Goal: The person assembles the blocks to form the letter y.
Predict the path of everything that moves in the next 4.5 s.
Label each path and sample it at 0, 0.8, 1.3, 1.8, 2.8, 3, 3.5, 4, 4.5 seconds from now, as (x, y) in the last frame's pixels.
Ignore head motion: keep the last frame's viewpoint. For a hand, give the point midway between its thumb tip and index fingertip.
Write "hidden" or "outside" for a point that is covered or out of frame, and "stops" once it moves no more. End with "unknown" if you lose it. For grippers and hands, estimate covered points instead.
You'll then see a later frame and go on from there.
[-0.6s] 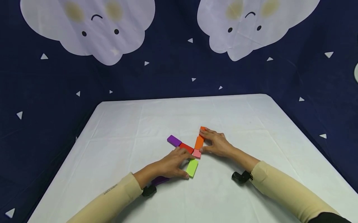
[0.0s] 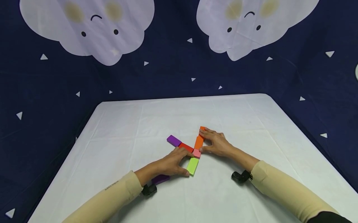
left hand: (192, 166) (193, 166) (192, 165) (191, 162) (160, 177) (161, 178) (162, 180) (165, 182) (167, 182)

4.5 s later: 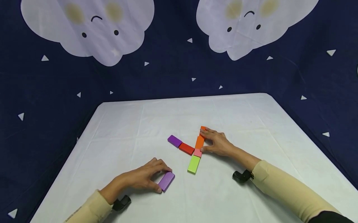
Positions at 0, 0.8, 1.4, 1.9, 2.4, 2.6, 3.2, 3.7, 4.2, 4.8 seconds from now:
light purple block: (167, 181) (187, 182) (186, 182) (186, 181) (187, 182) (187, 181) (187, 181) (187, 181) (187, 181) hidden
left hand: (167, 182) (188, 183) stops

